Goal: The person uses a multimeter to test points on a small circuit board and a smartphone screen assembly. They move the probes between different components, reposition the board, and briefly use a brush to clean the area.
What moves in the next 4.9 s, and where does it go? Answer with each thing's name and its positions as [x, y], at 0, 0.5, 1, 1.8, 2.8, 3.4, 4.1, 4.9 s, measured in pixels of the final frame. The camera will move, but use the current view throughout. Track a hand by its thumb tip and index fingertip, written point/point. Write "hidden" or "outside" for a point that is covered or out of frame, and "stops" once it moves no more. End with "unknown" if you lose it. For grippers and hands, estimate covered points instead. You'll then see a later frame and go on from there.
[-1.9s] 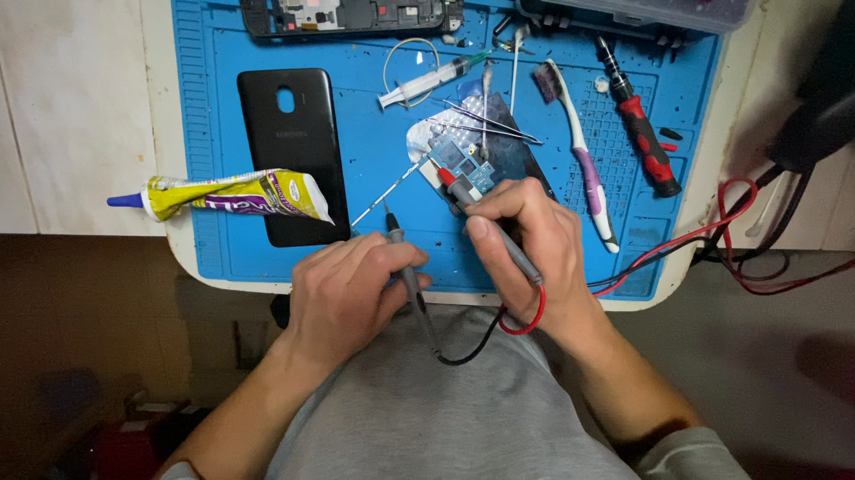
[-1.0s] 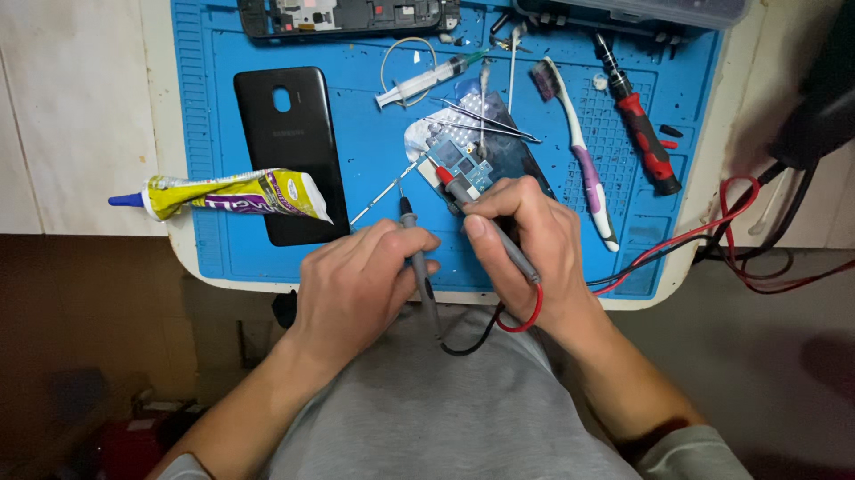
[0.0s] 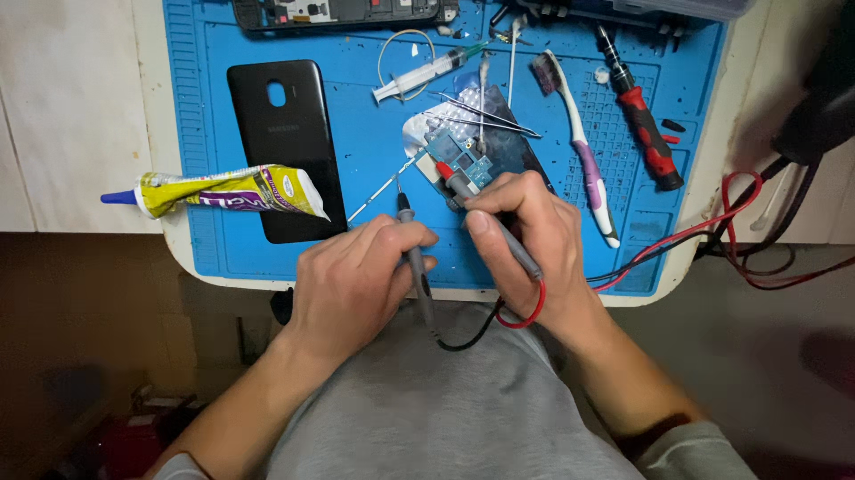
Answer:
black-tipped multimeter probe: [418, 264] [419, 264] [417, 264] [423, 257] [426, 243] stops
left hand: [432, 251]/[429, 236] [434, 250]/[429, 235] [434, 249]/[428, 234] [439, 246]/[443, 229] [438, 236]/[441, 213] stops

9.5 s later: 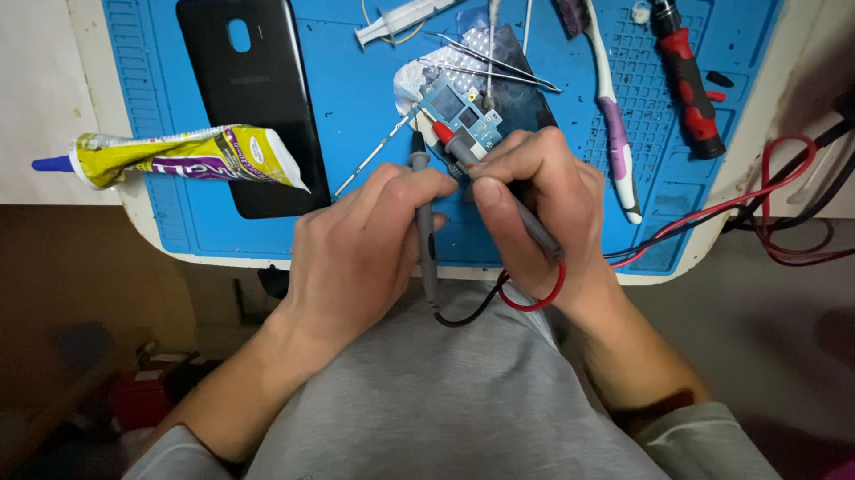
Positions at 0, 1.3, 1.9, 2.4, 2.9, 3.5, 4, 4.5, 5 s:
red-tipped multimeter probe: [496, 188] [495, 187] [493, 187] [495, 186] [494, 187] [505, 187] [577, 199] [573, 215] [584, 208]
black-tipped multimeter probe: [426, 220] [424, 219] [418, 248] [416, 252] [415, 251] [436, 257] [438, 252] [436, 242] [441, 245]
left hand: [438, 209]/[443, 185] [436, 206]/[441, 184] [428, 246]/[428, 213] [425, 248]/[425, 216] [426, 247]/[422, 215] [440, 250]/[451, 225] [456, 245]/[455, 219] [443, 233]/[455, 208] [454, 237]/[459, 212]
right hand: [484, 183]/[484, 179] [484, 183]/[483, 176] [482, 184]/[481, 179] [482, 183]/[481, 179] [483, 181]/[482, 179] [501, 182]/[496, 174] [582, 198]/[560, 178] [582, 215]/[552, 196] [599, 206]/[568, 190]

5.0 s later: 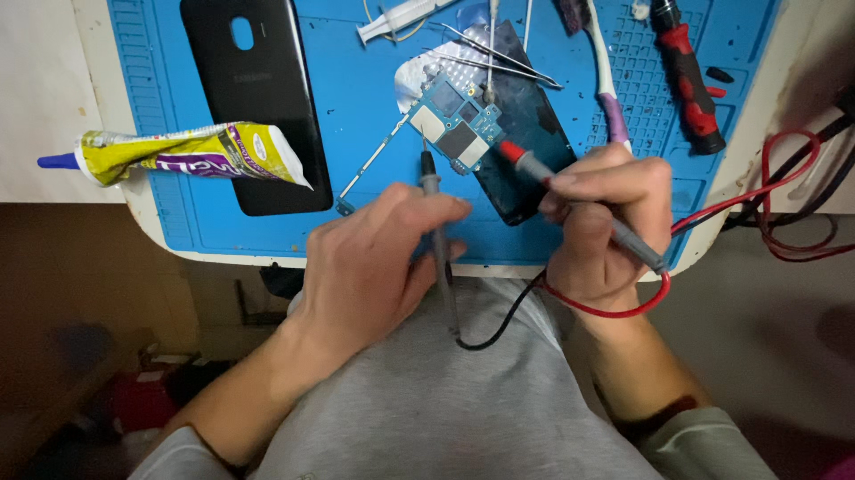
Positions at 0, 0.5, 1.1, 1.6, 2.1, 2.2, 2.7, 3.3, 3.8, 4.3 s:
red-tipped multimeter probe: [581, 204] [584, 189] [585, 165] [636, 254] [568, 289] [564, 293] [581, 288] [554, 239] [565, 181] [618, 173]
black-tipped multimeter probe: [440, 243] [466, 263] [450, 247] [459, 306] [441, 278] [441, 280] [436, 272] [501, 223] [577, 178] [610, 169]
left hand: [453, 235]/[458, 209] [484, 258]/[482, 239] [477, 257]/[484, 219] [446, 292]/[503, 267] [460, 300]/[492, 269] [457, 298]/[490, 278] [458, 290]/[483, 267] [529, 249]/[540, 188] [577, 222]/[589, 164] [621, 231]/[645, 155]
right hand: [596, 201]/[566, 187] [604, 197]/[582, 173] [555, 191]/[590, 150] [623, 286]/[634, 245] [560, 346]/[554, 272] [557, 345]/[544, 278] [566, 315]/[568, 271] [555, 290]/[559, 201] [563, 248]/[593, 159] [542, 231]/[540, 212]

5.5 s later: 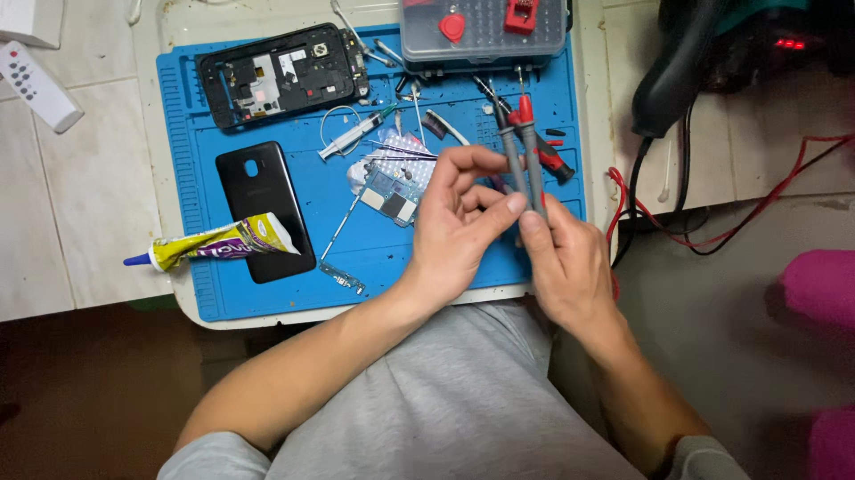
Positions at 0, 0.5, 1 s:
red-tipped multimeter probe: [534, 165] [568, 163] [572, 159]
black-tipped multimeter probe: [516, 171] [553, 171] [552, 158]
left hand: [521, 199]/[498, 163] [544, 245]/[537, 209] [541, 265]/[541, 241]
right hand: [532, 213]/[524, 237] [575, 187]/[573, 234] [555, 180]/[589, 219]

